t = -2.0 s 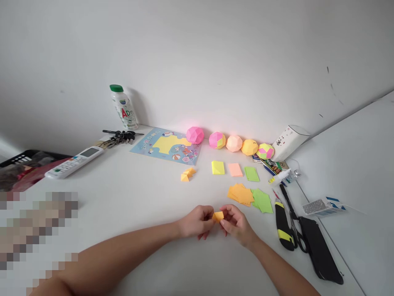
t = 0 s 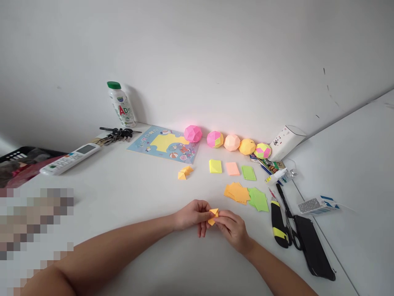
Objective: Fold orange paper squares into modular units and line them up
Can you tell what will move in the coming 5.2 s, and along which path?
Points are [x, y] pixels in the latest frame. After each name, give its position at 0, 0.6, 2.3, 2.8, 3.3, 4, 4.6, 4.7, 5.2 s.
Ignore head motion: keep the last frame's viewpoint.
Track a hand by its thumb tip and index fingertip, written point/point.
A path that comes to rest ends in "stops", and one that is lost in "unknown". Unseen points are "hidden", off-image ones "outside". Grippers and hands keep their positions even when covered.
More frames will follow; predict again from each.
folded orange paper unit: [213, 216] [216, 211] [216, 214] [216, 217] [216, 215] [215, 205] [214, 203] [214, 203] [185, 178]
left hand: [216, 214]/[211, 218] [217, 219]/[221, 219] [212, 219]/[215, 210] [211, 218]/[216, 211] [212, 216]/[216, 208] [212, 202]/[214, 207] [210, 200]/[210, 202] [210, 198]/[210, 200] [216, 248]/[224, 220]
right hand: [219, 222]/[211, 223] [217, 216]/[218, 218] unknown

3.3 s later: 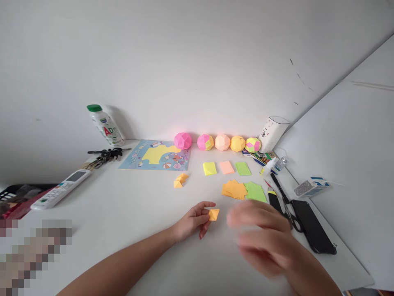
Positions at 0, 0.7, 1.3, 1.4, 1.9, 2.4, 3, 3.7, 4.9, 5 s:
folded orange paper unit: [214, 215] [211, 205] [210, 203] [210, 203] [179, 185] [173, 185] stops
orange paper square: hidden hidden hidden hidden hidden hidden hidden [233, 188] [212, 214] [211, 213]
left hand: [210, 217]/[215, 208] [208, 203]/[212, 207] [206, 201]/[207, 204] [206, 200]/[207, 201] [220, 246]/[224, 218] [219, 249]/[225, 219] [218, 249]/[225, 222] [213, 214]/[217, 218] [212, 205]/[205, 210] [211, 205]/[205, 210]
right hand: [244, 239]/[240, 243] [215, 204]/[213, 211] [215, 202]/[216, 206] [214, 201]/[216, 206] [187, 185]/[186, 189] [181, 185]/[178, 188] [237, 197]/[237, 193] [241, 191]/[236, 192] [213, 222]/[211, 228] [215, 222]/[212, 228]

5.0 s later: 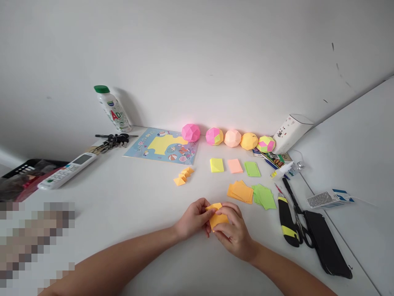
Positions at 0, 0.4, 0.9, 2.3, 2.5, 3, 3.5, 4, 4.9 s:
left hand: [217, 208]/[209, 212] [218, 207]/[210, 212] [217, 209]/[212, 213] [217, 214]/[219, 219] [218, 214]/[218, 219] [217, 212]/[218, 219] [217, 212]/[218, 221] [217, 213]/[220, 221] [220, 224]/[215, 230]
right hand: [219, 227]/[216, 233] [221, 227]/[219, 235] [224, 228]/[220, 226] [222, 211]/[221, 218] [223, 211]/[221, 218] [223, 211]/[222, 218] [223, 211]/[222, 219] [223, 212]/[220, 218] [223, 214]/[222, 221]

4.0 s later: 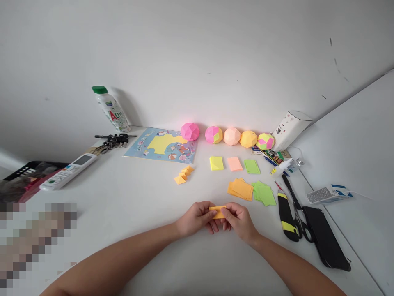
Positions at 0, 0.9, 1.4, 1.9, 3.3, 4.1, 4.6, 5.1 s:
left hand: [218, 210]/[220, 217] [220, 221]/[216, 226] [223, 220]/[217, 224] [220, 223]/[216, 222] [220, 220]/[219, 224] [218, 208]/[210, 211] [220, 211]/[215, 212] [221, 214]/[219, 211]
right hand: [223, 208]/[220, 215] [223, 210]/[223, 217] [223, 211]/[222, 215] [222, 223]/[217, 214] [221, 216]/[221, 216] [226, 208]/[230, 213] [223, 213]/[220, 207] [222, 215]/[217, 203]

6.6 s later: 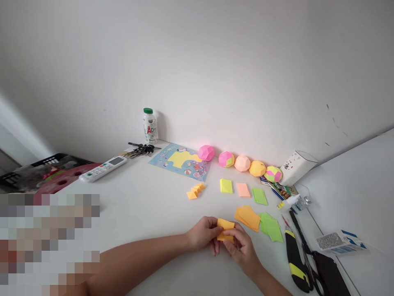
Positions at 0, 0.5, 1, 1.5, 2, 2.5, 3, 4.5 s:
left hand: [228, 226]/[227, 236] [226, 226]/[224, 236] [227, 233]/[225, 236] [228, 235]/[225, 240] [228, 234]/[225, 241] [229, 237]/[226, 241] [230, 238]/[228, 246] [228, 240]/[223, 250]

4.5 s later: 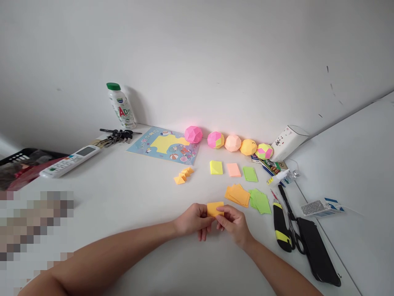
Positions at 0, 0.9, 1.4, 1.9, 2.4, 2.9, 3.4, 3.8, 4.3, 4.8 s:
orange paper square: [215, 209] [215, 210] [215, 213] [214, 210] [220, 209] [216, 211] [216, 214] [214, 213] [212, 217] [211, 218]
left hand: [217, 220]/[213, 229] [216, 220]/[209, 228] [213, 224]/[210, 228] [212, 220]/[210, 226] [214, 218]/[210, 219] [216, 214]/[211, 217] [214, 205]/[209, 211] [217, 214]/[216, 219] [215, 210]/[211, 215] [217, 216]/[210, 220]
right hand: [218, 216]/[217, 212] [217, 218]/[217, 222] [219, 223]/[216, 221] [218, 218]/[216, 216] [221, 217]/[221, 219] [221, 215]/[221, 225] [215, 222]/[214, 226] [218, 217]/[219, 232] [217, 226]/[217, 224] [216, 227]/[213, 228]

